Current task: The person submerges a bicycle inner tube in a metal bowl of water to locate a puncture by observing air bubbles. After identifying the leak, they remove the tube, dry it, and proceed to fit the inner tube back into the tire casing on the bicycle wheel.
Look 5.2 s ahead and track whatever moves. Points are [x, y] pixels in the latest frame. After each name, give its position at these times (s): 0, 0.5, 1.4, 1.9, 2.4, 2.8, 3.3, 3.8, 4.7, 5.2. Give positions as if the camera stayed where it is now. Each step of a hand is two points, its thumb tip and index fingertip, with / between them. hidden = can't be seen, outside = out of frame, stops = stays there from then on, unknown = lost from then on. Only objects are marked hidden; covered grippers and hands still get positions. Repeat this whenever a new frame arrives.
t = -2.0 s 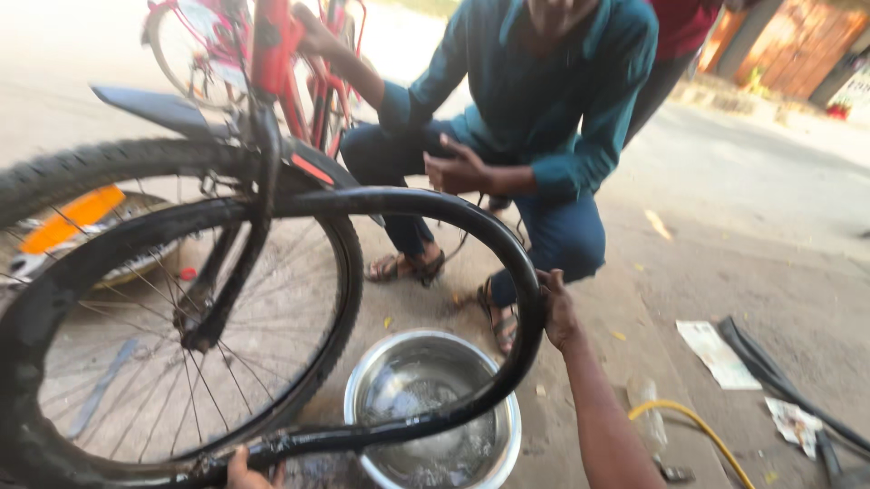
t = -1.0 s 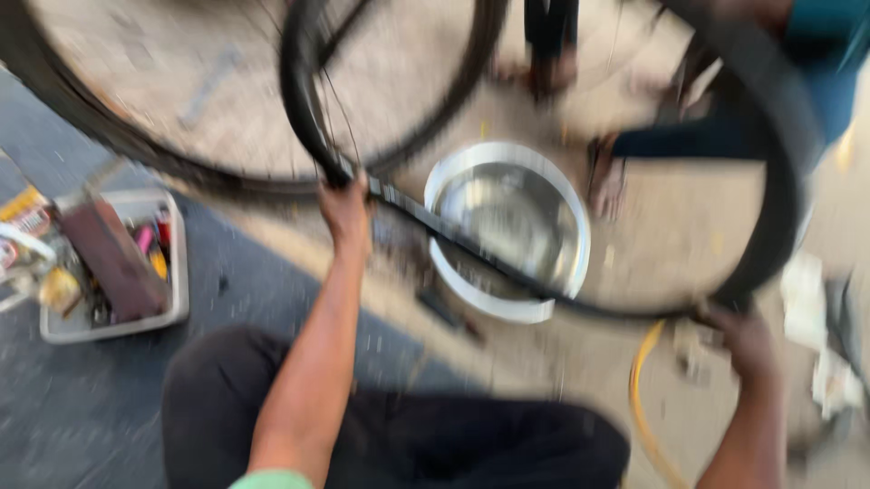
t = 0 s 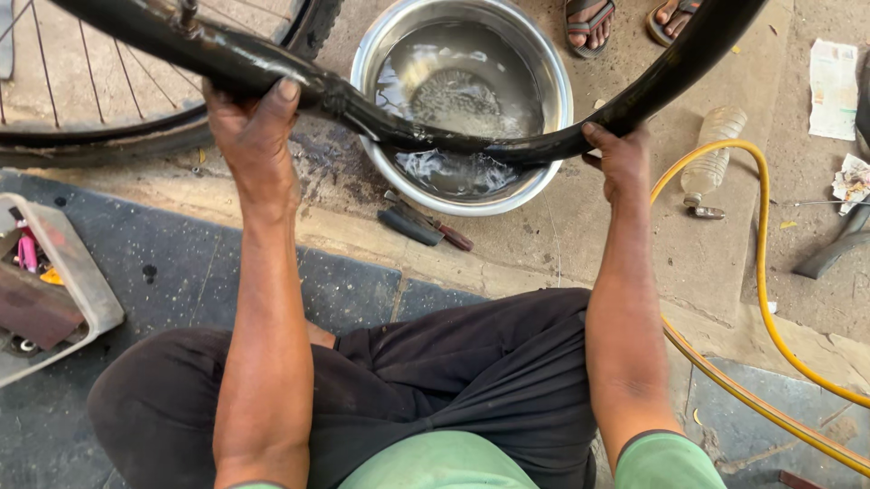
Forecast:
black bicycle inner tube: [455, 143] [431, 126] [396, 117] [405, 109] [354, 101] [322, 94] [401, 109] [437, 151] [433, 121] [437, 120]
left hand: [295, 89]/[264, 64] [257, 82]/[195, 37] [204, 85]/[144, 74] [304, 110]/[315, 109] [132, 123]/[127, 141] [91, 119]/[73, 149] [95, 47]/[41, 48] [206, 106]/[151, 71] [309, 108]/[279, 69] [287, 105]/[248, 67]
right hand: [587, 125]/[607, 111] [570, 128]/[588, 115] [561, 129]/[576, 120] [577, 128]/[591, 119] outside outside [660, 95]/[709, 93] [674, 79]/[692, 73] [659, 90]/[681, 82] [651, 94]/[671, 87]

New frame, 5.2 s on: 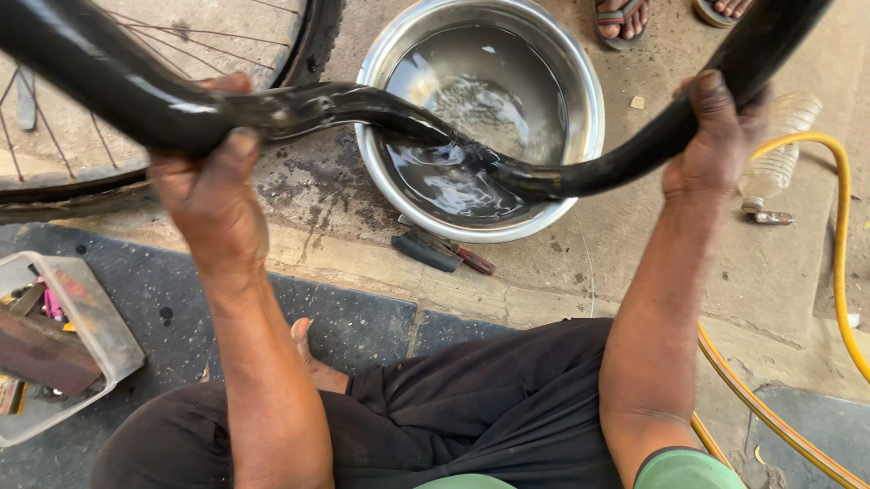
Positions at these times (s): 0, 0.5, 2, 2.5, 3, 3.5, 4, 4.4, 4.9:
black bicycle inner tube: [428, 129] [393, 110] [403, 107] [388, 122] [379, 126] [381, 124] [386, 123] stops
left hand: [249, 135]/[210, 98] [109, 196]/[102, 141] [180, 151]/[186, 151] [148, 154]/[147, 130] [267, 162]/[195, 111] [259, 161]/[193, 106] [257, 160]/[186, 101] [254, 158]/[188, 103] [242, 148]/[174, 92]
right hand: [698, 74]/[728, 61] [628, 100]/[655, 80] [665, 86]/[694, 73] [607, 111]/[639, 84] [588, 114]/[623, 91] [590, 111]/[619, 91] stops

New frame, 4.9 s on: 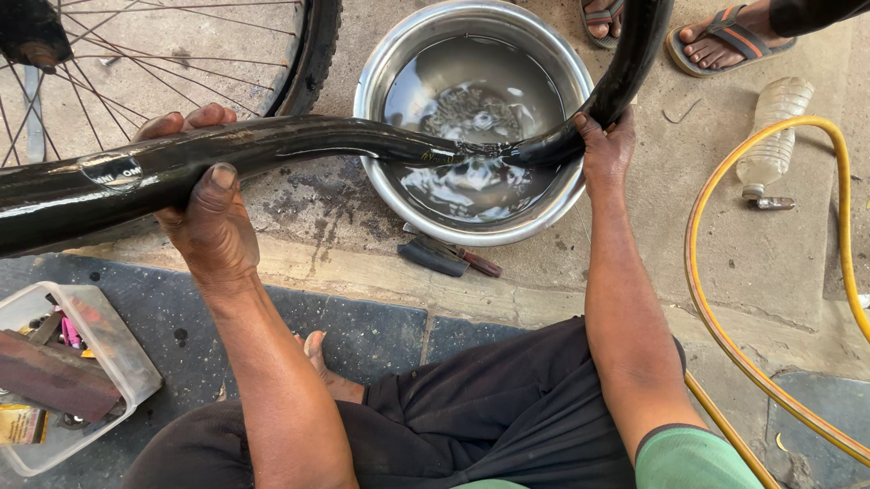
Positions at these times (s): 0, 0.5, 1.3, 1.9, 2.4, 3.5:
black bicycle inner tube: [374, 139] [379, 142] [370, 168] [263, 200] [269, 207] [410, 199]
left hand: [236, 173]/[169, 124] [201, 167]/[143, 130] [323, 164]/[331, 159] [178, 201]/[180, 211] [171, 208]/[173, 213] [171, 195]/[134, 189]
right hand: [575, 119]/[598, 100] [576, 118]/[599, 100] [535, 107]/[527, 105] outside outside [699, 124]/[734, 89]

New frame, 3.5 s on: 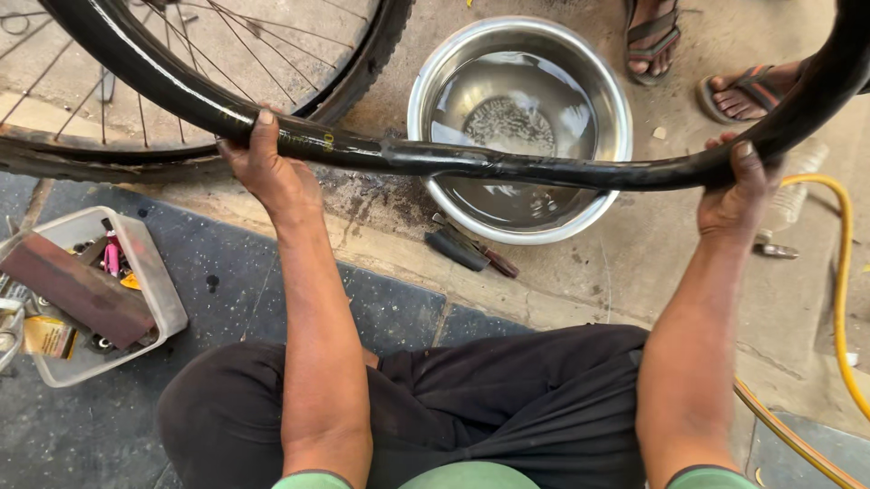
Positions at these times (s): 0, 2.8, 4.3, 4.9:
black bicycle inner tube: [476, 163] [522, 173] [535, 166] [520, 155]
left hand: [272, 116]/[237, 106] [428, 159]/[421, 156] [420, 140]/[411, 144] [425, 131]/[412, 136]

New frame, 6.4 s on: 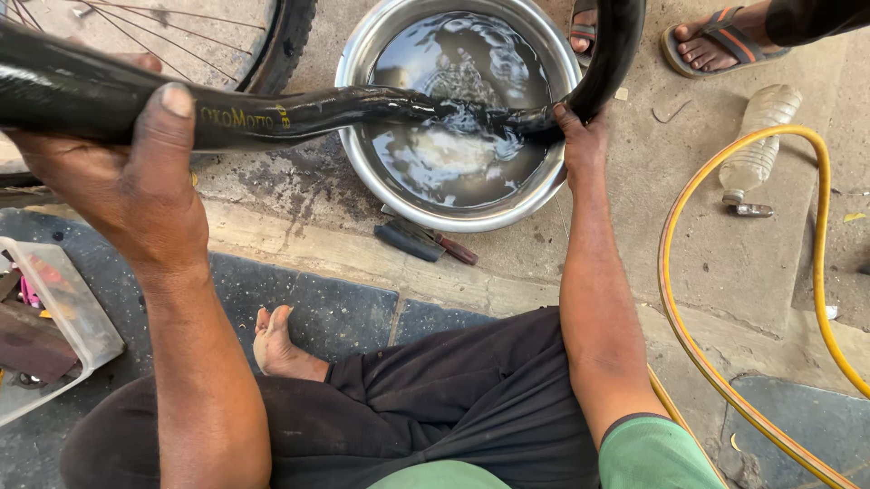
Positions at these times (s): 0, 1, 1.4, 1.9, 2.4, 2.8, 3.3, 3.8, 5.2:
black bicycle inner tube: [374, 105] [379, 158] [351, 150] [312, 148] [441, 181] [462, 172] [459, 172] [450, 160] [385, 129]
left hand: [167, 117]/[75, 77] [252, 124]/[258, 132] [247, 127]/[248, 136] [204, 132]/[206, 140] [208, 108]/[179, 101] [242, 116]/[196, 108] [314, 124]/[278, 95] [306, 118]/[266, 88] [141, 123]/[92, 114]
right hand: [556, 108]/[583, 91] [578, 88]/[581, 78] outside outside outside [764, 125]/[799, 77] [690, 98]/[746, 56] [699, 91]/[758, 55] [578, 117]/[600, 103]

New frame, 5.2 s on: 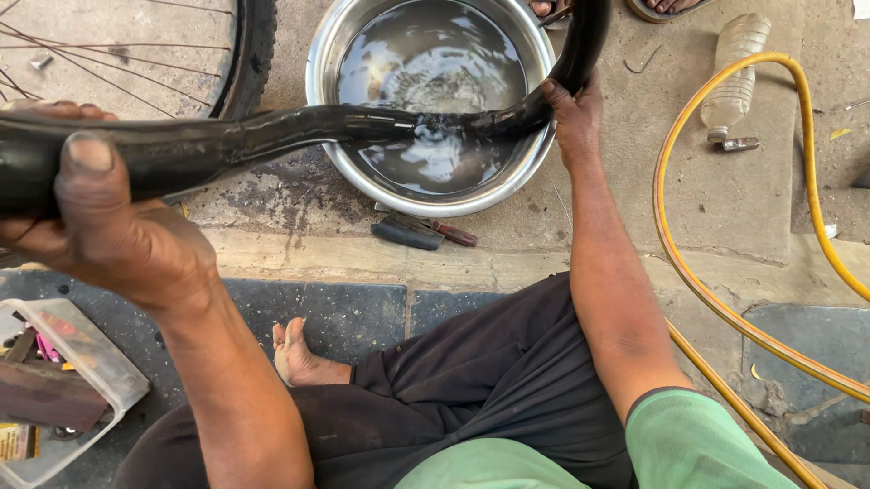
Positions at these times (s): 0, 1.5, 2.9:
black bicycle inner tube: [353, 124] [353, 149] [337, 171]
left hand: [100, 151]/[47, 150] [288, 128]/[206, 95] [261, 114]/[167, 80]
right hand: [544, 83]/[563, 66] [520, 95]/[540, 84] [497, 97]/[517, 89]

